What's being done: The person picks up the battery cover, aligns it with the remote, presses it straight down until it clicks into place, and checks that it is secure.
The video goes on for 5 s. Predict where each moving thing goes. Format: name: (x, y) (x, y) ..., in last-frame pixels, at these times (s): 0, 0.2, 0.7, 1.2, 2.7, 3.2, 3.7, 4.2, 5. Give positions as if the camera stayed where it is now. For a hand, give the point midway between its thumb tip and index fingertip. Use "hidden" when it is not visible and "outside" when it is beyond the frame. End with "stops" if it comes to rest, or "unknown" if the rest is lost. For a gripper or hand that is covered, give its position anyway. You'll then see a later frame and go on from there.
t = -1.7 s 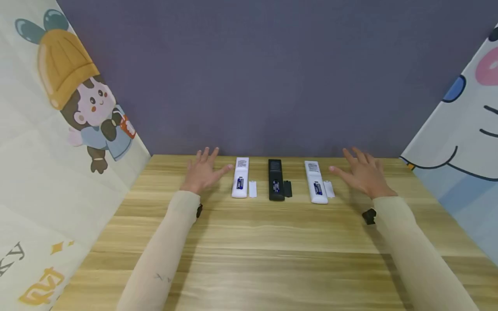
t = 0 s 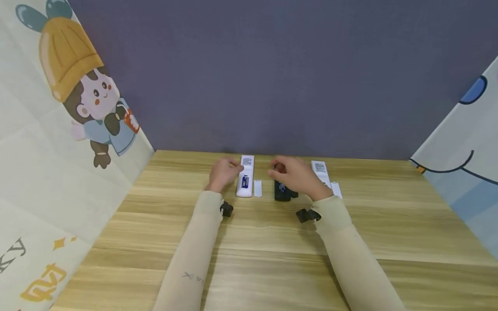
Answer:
right hand: (270, 172) (264, 168) (260, 166) (260, 176) (257, 188) (258, 188) (257, 184) (258, 181) (260, 178)

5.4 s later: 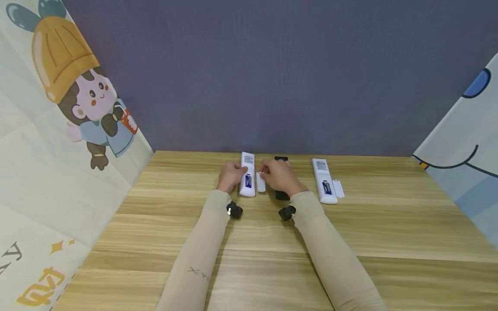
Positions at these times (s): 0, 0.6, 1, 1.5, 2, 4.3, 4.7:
white battery cover: (261, 182) (257, 176) (256, 172) (255, 168) (254, 168) (251, 175) (251, 175)
right hand: (261, 174) (260, 169) (261, 164) (260, 160) (259, 158) (254, 166) (254, 166)

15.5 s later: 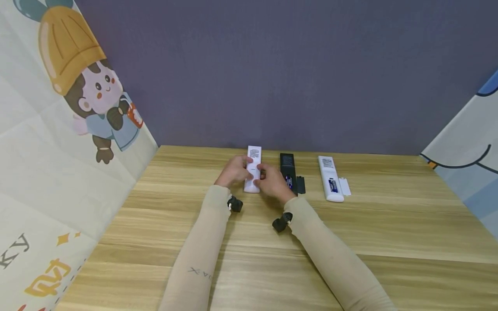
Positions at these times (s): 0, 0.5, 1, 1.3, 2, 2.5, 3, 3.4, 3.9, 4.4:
left hand: (253, 170) (252, 170) (250, 171) (251, 172) (251, 171) (251, 172) (250, 171) (259, 159) (273, 159) (285, 168)
right hand: (258, 174) (257, 174) (256, 174) (256, 174) (256, 174) (256, 176) (265, 173) (280, 168) (293, 164) (297, 164)

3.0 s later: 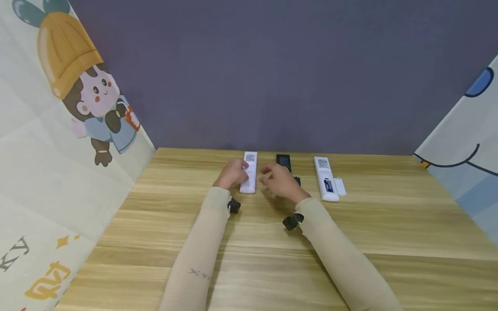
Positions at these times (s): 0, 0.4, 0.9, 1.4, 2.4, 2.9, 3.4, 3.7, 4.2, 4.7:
left hand: (247, 172) (256, 160) (270, 160) (282, 168) (285, 167) (284, 165) (287, 166) stops
right hand: (262, 174) (276, 169) (289, 165) (293, 165) (298, 174) stops

